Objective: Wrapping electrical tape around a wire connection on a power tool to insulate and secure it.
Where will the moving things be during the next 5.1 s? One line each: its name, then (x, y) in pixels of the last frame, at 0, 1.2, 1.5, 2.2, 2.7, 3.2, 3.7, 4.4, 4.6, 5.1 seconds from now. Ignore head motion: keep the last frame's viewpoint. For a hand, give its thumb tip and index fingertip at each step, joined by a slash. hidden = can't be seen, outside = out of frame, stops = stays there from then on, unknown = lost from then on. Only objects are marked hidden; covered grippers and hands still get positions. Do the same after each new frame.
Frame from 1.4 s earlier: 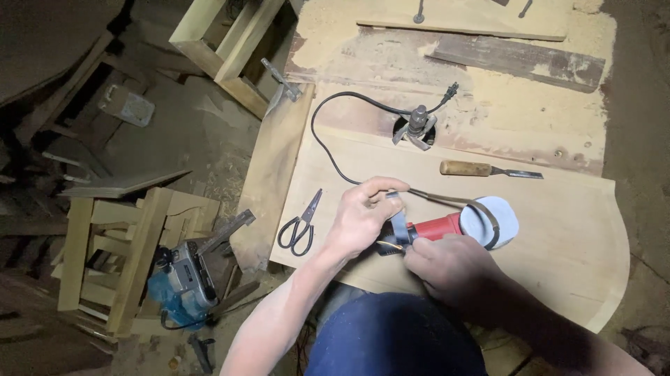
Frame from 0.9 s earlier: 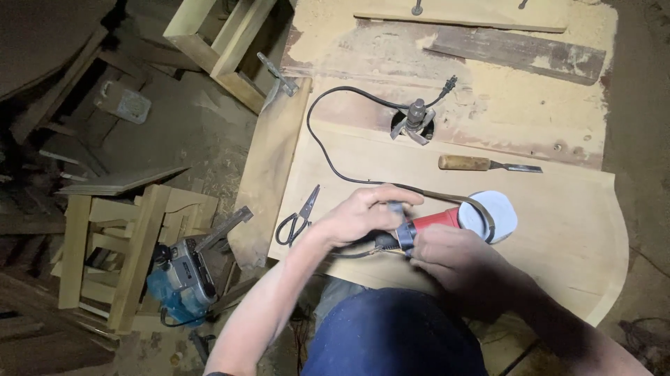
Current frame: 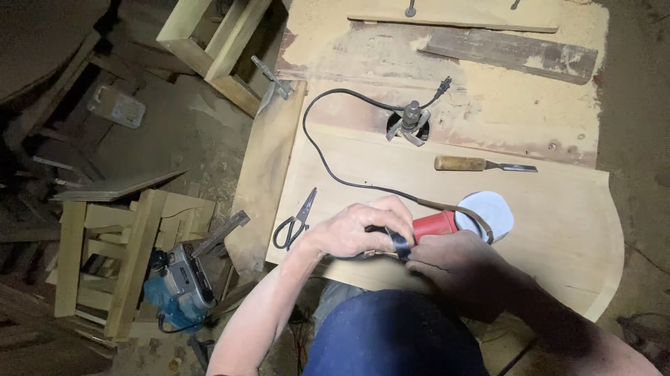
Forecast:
roll of black electrical tape: (392, 236) (397, 237) (392, 241) (404, 231) (394, 213) (390, 248) (392, 274) (398, 248) (391, 248) (404, 285)
black power cord with spliced wires: (405, 257) (400, 247) (393, 250) (402, 249) (399, 245) (406, 245) (404, 259) (396, 262) (389, 262) (394, 270)
left hand: (397, 252)/(407, 245) (384, 252)/(390, 248) (385, 257)/(386, 256) (402, 231)/(398, 222) (395, 210)/(388, 190) (385, 253)/(389, 233) (392, 293)/(393, 288) (385, 267)/(384, 267) (380, 265)/(382, 270) (388, 262)/(406, 253)
right hand: (414, 285)/(419, 278) (410, 253)/(420, 257) (408, 258)/(406, 243) (408, 256)/(404, 250) (407, 247)/(409, 246) (410, 255)/(427, 266) (405, 274)/(405, 275) (405, 260)/(406, 258) (391, 256)/(391, 252) (387, 279)/(384, 273)

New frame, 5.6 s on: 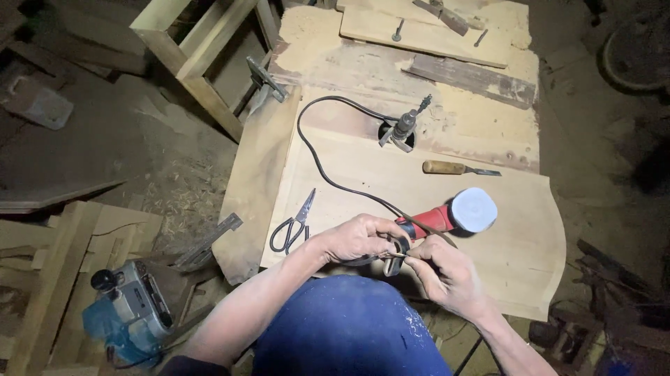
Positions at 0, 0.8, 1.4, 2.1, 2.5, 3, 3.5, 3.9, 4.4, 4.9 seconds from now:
roll of black electrical tape: (394, 260) (399, 222) (394, 256) (402, 228) (408, 238) (411, 261) (414, 267) (409, 271) (393, 258) (401, 231)
black power cord with spliced wires: (401, 255) (404, 239) (404, 246) (405, 244) (411, 245) (414, 248) (408, 255) (401, 257) (393, 254) (391, 254)
left hand: (387, 250)/(405, 243) (392, 221)/(411, 214) (391, 287)/(396, 285) (396, 234)/(409, 229) (409, 238)/(425, 233) (397, 275)/(402, 263) (401, 262)/(405, 253) (396, 258)/(397, 255) (393, 251)/(392, 253) (385, 251)/(387, 249)
right hand: (410, 260)/(411, 259) (412, 250)/(411, 241) (408, 256)/(412, 249) (412, 254)/(412, 251) (419, 258)/(422, 259) (428, 253)/(412, 247) (424, 262)/(410, 255) (418, 265)/(404, 259) (402, 264)/(400, 260) (395, 251)/(397, 250)

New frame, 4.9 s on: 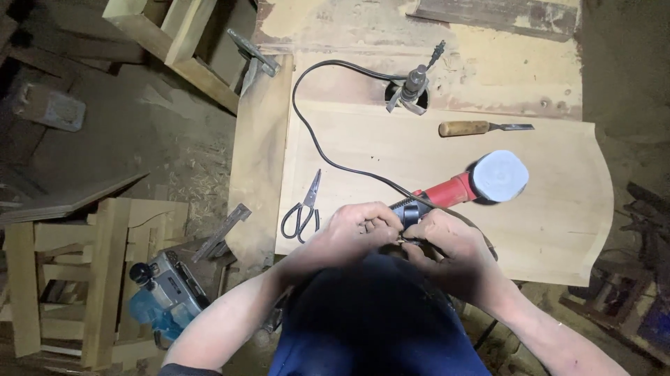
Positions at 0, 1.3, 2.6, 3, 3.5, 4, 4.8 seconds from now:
roll of black electrical tape: (409, 215) (427, 212) (411, 212) (405, 217) (400, 219) (398, 222) (387, 220)
black power cord with spliced wires: (400, 240) (392, 236) (388, 237) (385, 241) (384, 238) (384, 241) (381, 245)
left hand: (394, 236)/(397, 233) (390, 234)/(392, 230) (390, 232)/(391, 235) (383, 235)/(383, 240) (386, 238)/(384, 239) (367, 236)/(367, 242) (382, 248)/(374, 250)
right hand: (404, 238)/(405, 237) (416, 224)/(418, 249) (410, 237)/(407, 247) (385, 258)/(402, 247) (403, 245)/(404, 249) (394, 246)/(400, 246) (397, 243)/(389, 235)

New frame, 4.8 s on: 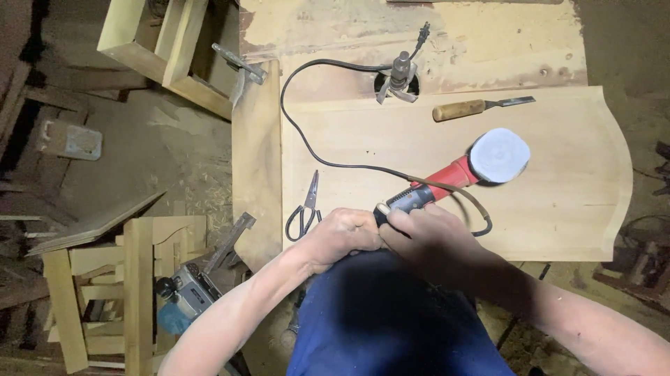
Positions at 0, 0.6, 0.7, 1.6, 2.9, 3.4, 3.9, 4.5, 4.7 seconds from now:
roll of black electrical tape: (383, 215) (406, 201) (408, 199) (415, 194) hidden hidden hidden hidden hidden
black power cord with spliced wires: (380, 240) (383, 227) (381, 222) (381, 219) (381, 213) (385, 218) stops
left hand: (382, 244)/(374, 246) (372, 227)/(369, 231) (375, 223)/(371, 230) (376, 224)/(369, 224) (376, 217)/(380, 213) (385, 221)/(369, 227) (381, 216)/(368, 231) (373, 224)/(376, 229) (378, 228)/(378, 233)
right hand: (396, 237)/(386, 230) (392, 231)/(394, 229) (394, 232)/(397, 232) (384, 222)/(396, 222) (385, 210)/(388, 208) (383, 221)/(395, 223) (377, 227)/(385, 215) (380, 226)/(387, 220) (383, 226)/(390, 222)

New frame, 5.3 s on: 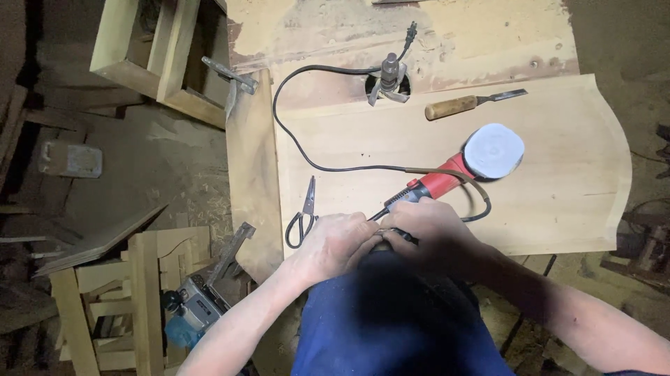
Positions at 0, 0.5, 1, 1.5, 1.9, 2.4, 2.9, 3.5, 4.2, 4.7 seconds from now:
roll of black electrical tape: hidden hidden hidden hidden (391, 249) (386, 213) (392, 235) (390, 216) (381, 214) (379, 224)
black power cord with spliced wires: (381, 231) (379, 235) (379, 236) (380, 250) (379, 246) (381, 236) stops
left hand: (379, 236)/(380, 232) (375, 239)/(377, 244) (375, 240)/(376, 242) (363, 261)/(370, 261) (372, 247)/(375, 249) (374, 241)/(376, 244) (370, 229)/(371, 241) (371, 230)/(369, 247) stops
right hand: (377, 233)/(388, 232) (382, 242)/(398, 242) (376, 240)/(396, 244) (382, 266)/(395, 263) (396, 257)/(386, 245) (391, 226)/(399, 227) (400, 234)/(379, 218) (396, 228)/(388, 226) (394, 240)/(382, 223) (380, 236)/(375, 221)

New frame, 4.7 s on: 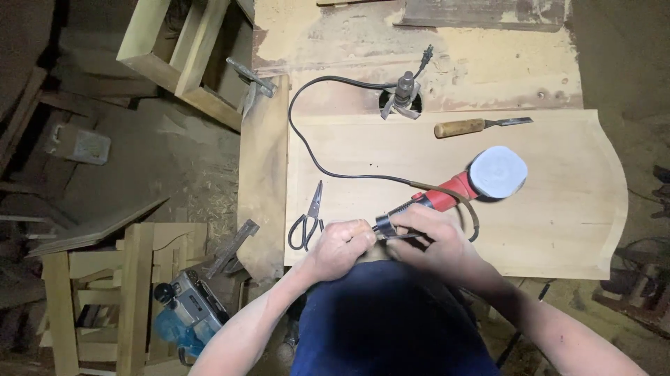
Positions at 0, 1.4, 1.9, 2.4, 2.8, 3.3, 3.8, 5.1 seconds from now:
roll of black electrical tape: (385, 227) (378, 208) (409, 262) hidden hidden hidden hidden hidden
black power cord with spliced wires: (383, 237) (398, 219) (406, 222) (413, 221) (409, 224) (406, 229) (401, 221) (398, 222)
black-handled scissors: (311, 216) (311, 216) (311, 216) (311, 216) (311, 216) (311, 216) (311, 216) (346, 220)
left hand: (372, 233)/(368, 250) (371, 212)/(375, 199) (409, 275)/(411, 271) (403, 261)/(407, 257) (403, 229)/(407, 220) (395, 230)/(397, 224) (350, 210)/(352, 202) (327, 228)/(339, 204)
right hand: (385, 239)/(382, 223) (407, 223)/(417, 226) (422, 221)/(409, 225) (423, 233)/(421, 223) (419, 237)/(411, 219) (413, 236)/(402, 220) (402, 224)/(395, 215) (412, 216)/(395, 208)

